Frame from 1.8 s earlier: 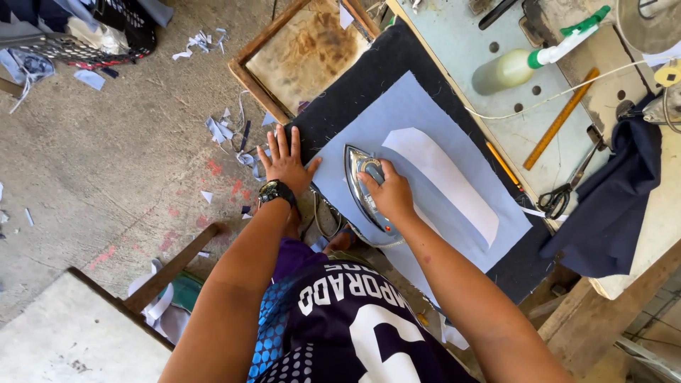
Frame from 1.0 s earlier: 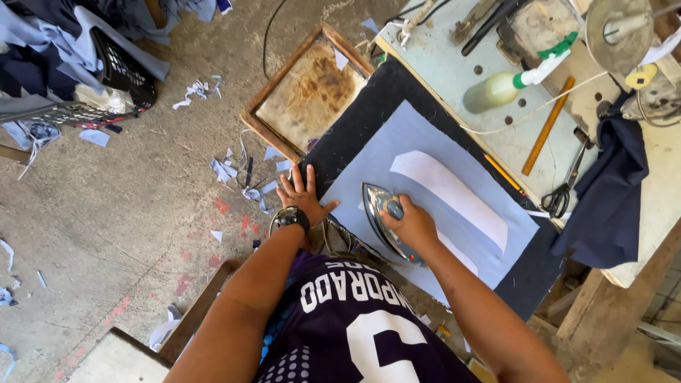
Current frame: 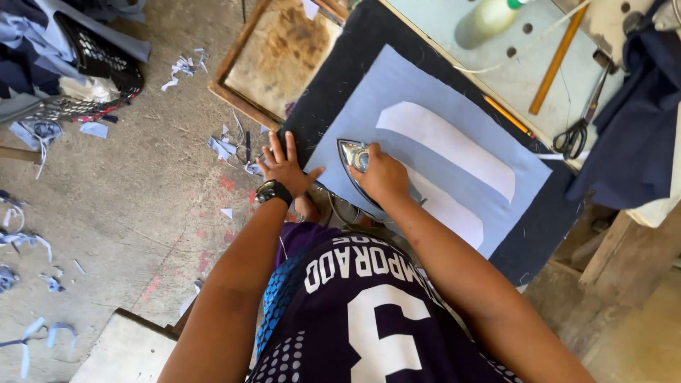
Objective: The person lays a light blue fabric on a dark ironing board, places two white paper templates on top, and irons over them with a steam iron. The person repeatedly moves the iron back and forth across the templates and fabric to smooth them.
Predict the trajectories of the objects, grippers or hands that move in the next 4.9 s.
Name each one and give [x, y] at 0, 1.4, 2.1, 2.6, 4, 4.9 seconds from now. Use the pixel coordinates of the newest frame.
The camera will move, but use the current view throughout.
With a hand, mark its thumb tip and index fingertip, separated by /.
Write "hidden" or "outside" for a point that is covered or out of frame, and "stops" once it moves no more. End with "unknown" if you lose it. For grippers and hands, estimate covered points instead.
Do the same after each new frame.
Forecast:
chrome clothes iron: [369, 176] [498, 251] [449, 209] [409, 185] [368, 169] [368, 172]
left hand: [322, 170]/[288, 133] [416, 185]/[391, 156] [382, 172]/[351, 149] [349, 164]/[315, 142] [325, 191]/[293, 128] [324, 192]/[293, 129]
right hand: [350, 166]/[373, 155] [490, 247]/[509, 241] [425, 208]/[447, 198] [385, 185]/[408, 171] [347, 169]/[371, 152] [348, 168]/[370, 151]

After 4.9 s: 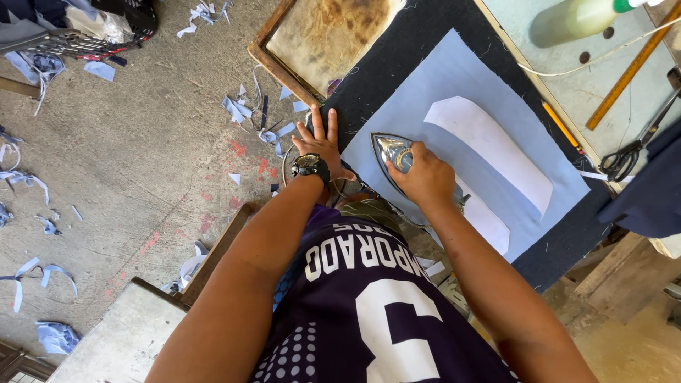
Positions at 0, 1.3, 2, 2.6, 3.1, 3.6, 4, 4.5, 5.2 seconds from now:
chrome clothes iron: [410, 170] [412, 178] [404, 168] [405, 168] [450, 202] [476, 223] [497, 238] [519, 276] [517, 274]
left hand: [354, 182]/[331, 110] [353, 184]/[331, 111] [348, 179]/[331, 109] [347, 180]/[329, 110] [402, 157]/[396, 121] [443, 182]/[435, 151] [448, 183]/[436, 150] [447, 178]/[428, 146] [431, 171]/[408, 141]
right hand: [388, 163]/[415, 148] [393, 168]/[424, 159] [396, 158]/[425, 144] [398, 153]/[425, 139] [444, 192]/[470, 181] [471, 213]/[494, 205] [494, 229]/[515, 223] [518, 266]/[540, 265] [516, 264]/[536, 263]

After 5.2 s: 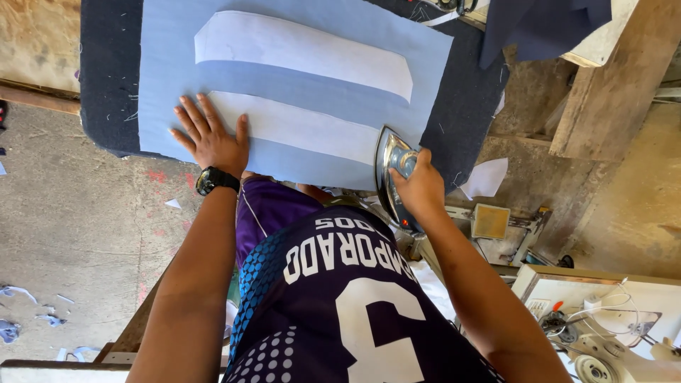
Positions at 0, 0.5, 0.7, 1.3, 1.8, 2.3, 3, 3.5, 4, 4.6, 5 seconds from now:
chrome clothes iron: [400, 179] [405, 178] [399, 174] [365, 145] [363, 153] [299, 128] [266, 122] [287, 126] [250, 121] [188, 122] [205, 146]
left hand: [245, 115]/[199, 95] [203, 112]/[149, 102] [205, 113]/[148, 103] [200, 111]/[146, 103] [172, 109]/[96, 114] [195, 125]/[99, 113] [197, 123]/[103, 111] [195, 123]/[102, 111] [191, 125]/[103, 107] [169, 138]/[93, 108] [176, 142]/[98, 107]
right hand: [390, 169]/[418, 155] [394, 173]/[420, 157] [390, 168]/[416, 151] [353, 143]/[378, 124] [352, 157]/[373, 130] [283, 133]/[292, 93] [250, 126]/[257, 94] [273, 131]/[280, 95] [236, 124]/[242, 90] [166, 116]/[176, 78] [181, 142]/[200, 106]

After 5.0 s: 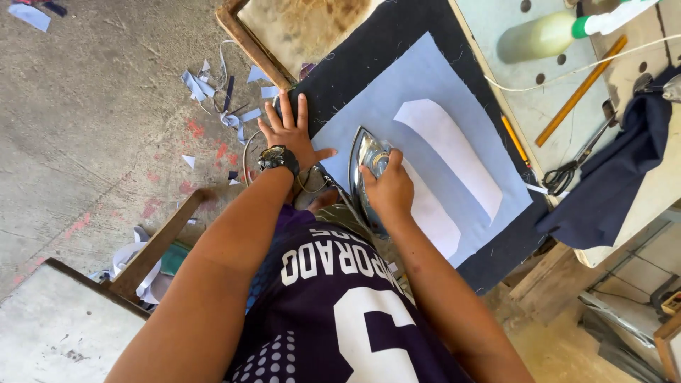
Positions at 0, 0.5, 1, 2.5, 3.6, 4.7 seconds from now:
chrome clothes iron: [373, 180] [369, 149] [372, 168] [402, 178] [440, 220] [455, 236]
left hand: [332, 154]/[301, 95] [335, 151]/[301, 94] [335, 152]/[301, 95] [371, 166]/[364, 137] [404, 176]/[390, 145] [411, 185]/[386, 154]
right hand: [360, 166]/[391, 152] [361, 133]/[391, 118] [366, 151]/[397, 138] [395, 167]/[418, 152] [433, 211]/[455, 198] [446, 232]/[466, 221]

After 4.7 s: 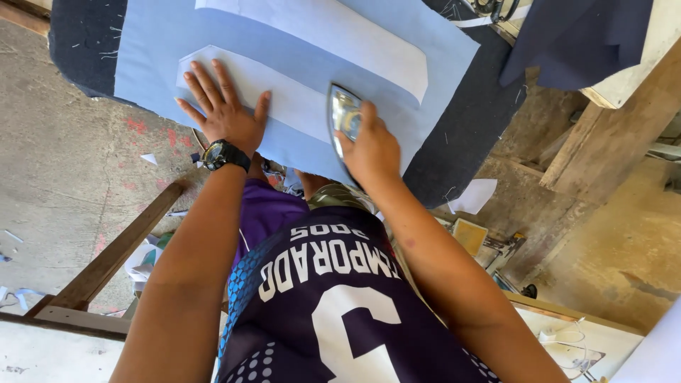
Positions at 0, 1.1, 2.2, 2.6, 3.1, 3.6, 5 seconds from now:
chrome clothes iron: [354, 134] [405, 172] [230, 95] [184, 83] [279, 122] [328, 140] [177, 86]
left hand: [267, 88]/[212, 60] [187, 80]/[126, 64] [154, 72]/[101, 60] [149, 79]/[97, 59] [153, 77]/[105, 60] [154, 77]/[106, 59] [152, 83]/[100, 58]
right hand: [339, 133]/[363, 109] [393, 169]/[422, 142] [219, 96]/[216, 55] [170, 81]/[158, 37] [266, 126]/[271, 85] [316, 143]/[332, 102] [164, 88]/[154, 43]

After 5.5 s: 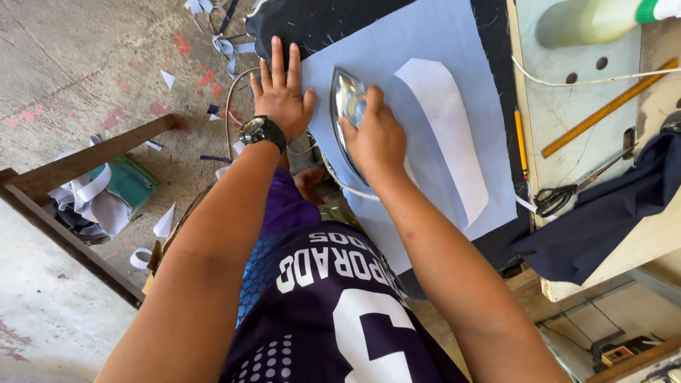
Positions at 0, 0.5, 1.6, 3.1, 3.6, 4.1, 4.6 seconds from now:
chrome clothes iron: [354, 126] [362, 138] [378, 144] [410, 196] [421, 240] [425, 253] [434, 290]
left hand: [311, 87]/[294, 45] [312, 86]/[295, 44] [309, 86]/[294, 44] [386, 151]/[392, 114] [407, 177]/[407, 137] [393, 167]/[384, 122] [397, 180]/[393, 135]
right hand: [342, 118]/[369, 90] [350, 133]/[378, 110] [366, 137]/[397, 116] [402, 187]/[433, 177] [416, 234]/[443, 227] [421, 251]/[444, 239] [442, 284]/[454, 280]

